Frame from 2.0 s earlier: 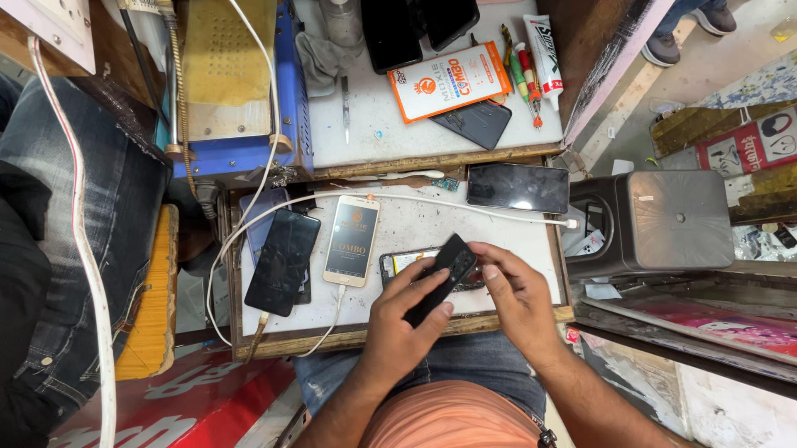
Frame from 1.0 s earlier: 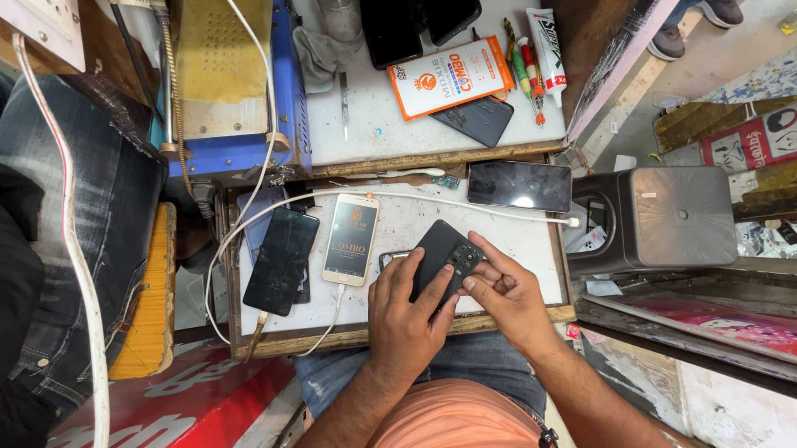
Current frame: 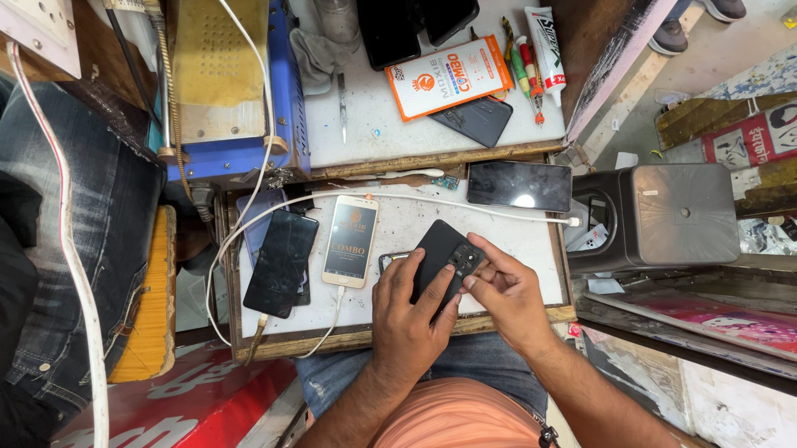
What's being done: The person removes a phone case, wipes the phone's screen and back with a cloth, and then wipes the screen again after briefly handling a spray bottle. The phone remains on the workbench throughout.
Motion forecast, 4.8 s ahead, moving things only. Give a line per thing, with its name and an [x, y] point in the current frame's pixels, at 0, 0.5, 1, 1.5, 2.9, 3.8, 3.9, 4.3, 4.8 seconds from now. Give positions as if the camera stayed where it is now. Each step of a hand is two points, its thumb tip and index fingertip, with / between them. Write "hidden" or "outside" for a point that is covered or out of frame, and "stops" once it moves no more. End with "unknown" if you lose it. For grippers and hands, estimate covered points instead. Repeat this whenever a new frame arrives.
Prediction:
right hand: [471, 282]/[470, 239] [468, 281]/[467, 238] [467, 280]/[467, 241] [464, 289]/[470, 243] [470, 276]/[467, 237] [474, 267]/[468, 239] [481, 265]/[468, 239] [478, 263]/[473, 242] [474, 266]/[464, 245]

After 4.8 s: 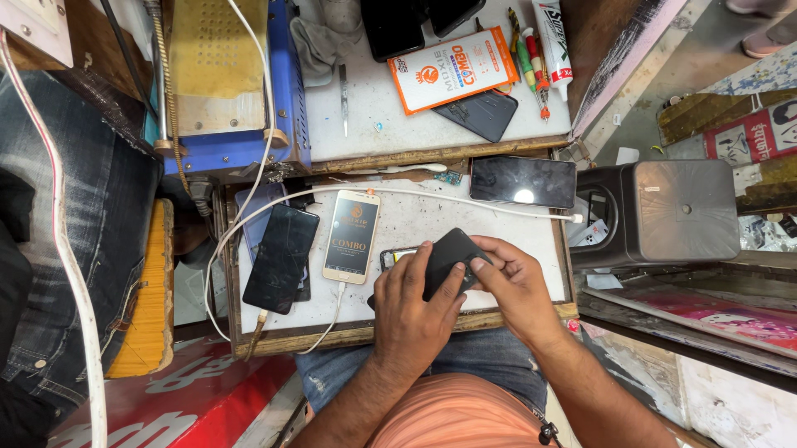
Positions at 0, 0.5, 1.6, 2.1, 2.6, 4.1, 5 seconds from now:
phone back cover, maroon patterned and black: [430, 275] [428, 276] [376, 296] [350, 289] [433, 314] [436, 284] [440, 267]
left hand: [463, 299]/[461, 263] [465, 297]/[464, 264] [368, 277]/[382, 250] [369, 307]/[360, 277] [442, 341]/[433, 295] [452, 276]/[452, 271] [462, 247]/[460, 245]
right hand: [477, 263]/[467, 242] [483, 265]/[458, 239] [502, 243]/[498, 231] [460, 278]/[456, 257] [467, 310]/[452, 287] [482, 277]/[470, 266] [486, 282]/[486, 256]

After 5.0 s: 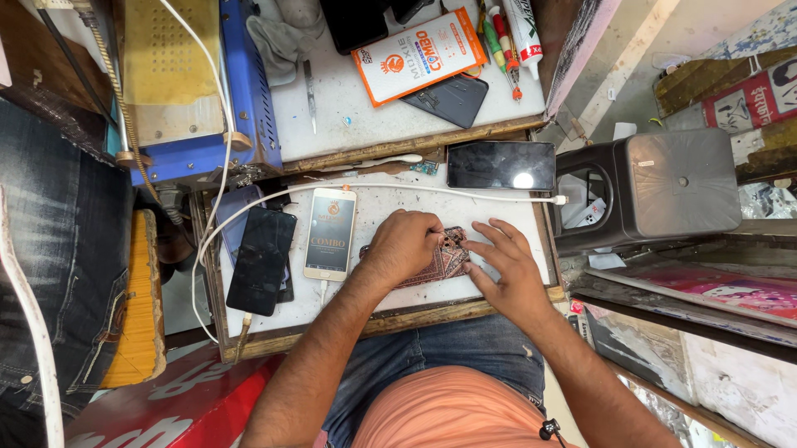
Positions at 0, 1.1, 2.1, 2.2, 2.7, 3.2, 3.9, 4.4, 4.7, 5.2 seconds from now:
left hand: [441, 237]/[440, 235] [432, 290]/[424, 238] [414, 288]/[410, 253] [397, 291]/[390, 267] [385, 294]/[379, 281] [381, 291]/[377, 280] [381, 292]/[377, 280] [323, 270]/[307, 254] [292, 264]/[254, 231] [300, 261]/[261, 235]
right hand: [467, 271]/[465, 244] [462, 274]/[454, 243] [455, 273]/[453, 229] [454, 275]/[452, 229] [449, 283]/[449, 232] [437, 285]/[432, 235] [405, 293]/[406, 237] stops

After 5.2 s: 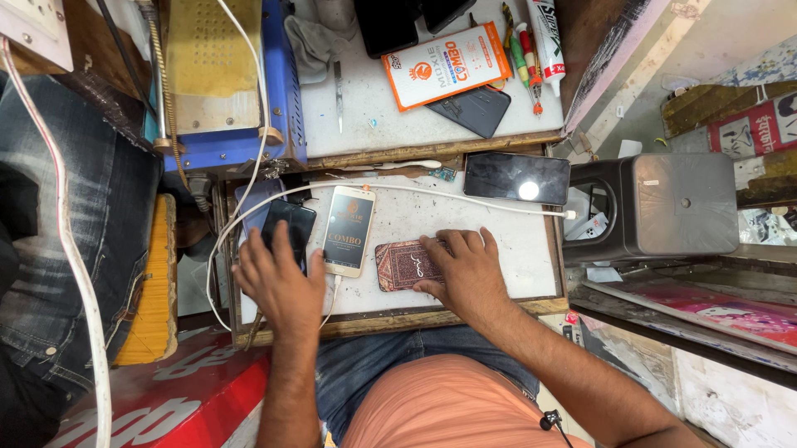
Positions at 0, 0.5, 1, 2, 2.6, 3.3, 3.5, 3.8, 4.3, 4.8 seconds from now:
phone back cover, maroon patterned and black: [423, 264] [422, 263] [423, 263] [426, 259] [431, 267] [440, 264] [444, 267] [442, 269] [437, 272] [423, 250]
opened smartphone body: [423, 265] [423, 265] [423, 265] [423, 265] [432, 265] [441, 264] [444, 266] [442, 268] [438, 272] [425, 248]
left hand: [317, 255]/[282, 228] [406, 296]/[399, 247] [193, 270]/[180, 256] [414, 280]/[400, 245] [422, 271]/[410, 255] [429, 264]/[426, 256] [431, 267]/[428, 259] [428, 269]/[424, 258] [426, 276]/[422, 262] [397, 251]/[396, 237]
right hand: [416, 290]/[424, 238] [420, 288]/[428, 236] [418, 290]/[424, 237] [418, 290]/[426, 233] [443, 267]/[448, 243] [476, 241]/[458, 239] [481, 239]/[461, 241] [476, 242]/[459, 245] [469, 251]/[453, 243] [463, 246]/[457, 239]

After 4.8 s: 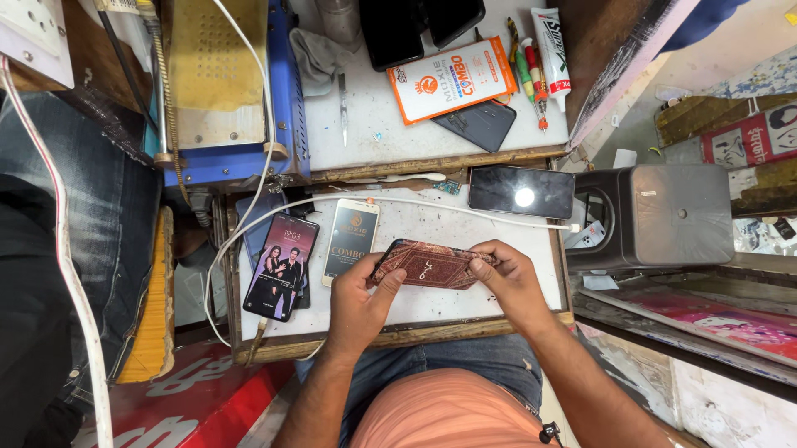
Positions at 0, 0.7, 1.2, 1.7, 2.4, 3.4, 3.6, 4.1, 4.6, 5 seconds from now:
phone back cover, maroon patterned and black: [430, 266] [431, 270] [434, 271] hidden hidden [463, 278] [459, 276] [446, 275] [461, 249] [468, 297]
opened smartphone body: [430, 263] [431, 265] [433, 265] [456, 251] [470, 250] [462, 276] [459, 273] [446, 274] [461, 248] [467, 296]
left hand: [404, 269]/[402, 254] [424, 270]/[421, 257] [426, 268]/[422, 256] [456, 300]/[454, 284] [439, 279]/[405, 231] [462, 295]/[454, 269] [451, 278]/[445, 266] [441, 300]/[442, 303] [472, 316]/[471, 284] [459, 300]/[458, 291]
right hand: [469, 261]/[462, 254] [458, 262]/[445, 254] [494, 239]/[479, 236] [517, 244]/[490, 217] [500, 241]/[449, 229] [477, 293]/[473, 270] [471, 285]/[469, 265] [523, 288]/[489, 251] [503, 283]/[510, 227] [488, 307]/[475, 280]

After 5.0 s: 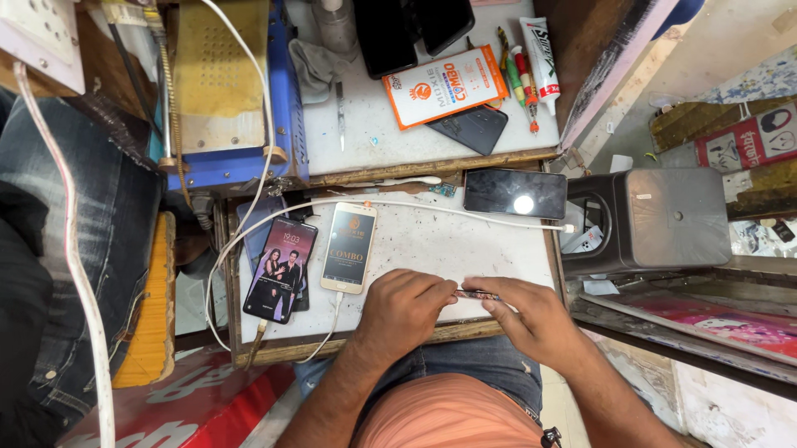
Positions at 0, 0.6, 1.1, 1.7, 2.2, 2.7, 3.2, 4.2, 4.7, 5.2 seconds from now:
phone back cover, maroon patterned and black: [463, 294] [456, 295] [454, 283] [452, 270] [448, 270] [480, 311] [475, 307] hidden hidden hidden
opened smartphone body: [463, 294] [456, 296] [448, 267] [452, 276] [448, 270] [480, 311] [475, 307] [417, 266] stops
phone screen with yellow backing: hidden hidden [447, 267] [452, 280] hidden hidden hidden [524, 268] stops
left hand: [455, 297]/[454, 288] [435, 293]/[443, 284] [419, 274]/[408, 238] [422, 266]/[427, 261] [422, 281]/[421, 272] [506, 373]/[519, 326] [499, 368]/[517, 326] [383, 262]/[387, 247] [397, 271]/[368, 251] [390, 268]/[376, 253]
right hand: [483, 304]/[470, 278] [478, 313]/[462, 291] [479, 279]/[466, 253] [472, 286]/[468, 267] [498, 234]/[471, 227] [475, 238]/[466, 239] [474, 231]/[453, 236] [581, 228]/[524, 228] [565, 263]/[567, 239] [492, 253]/[489, 238]

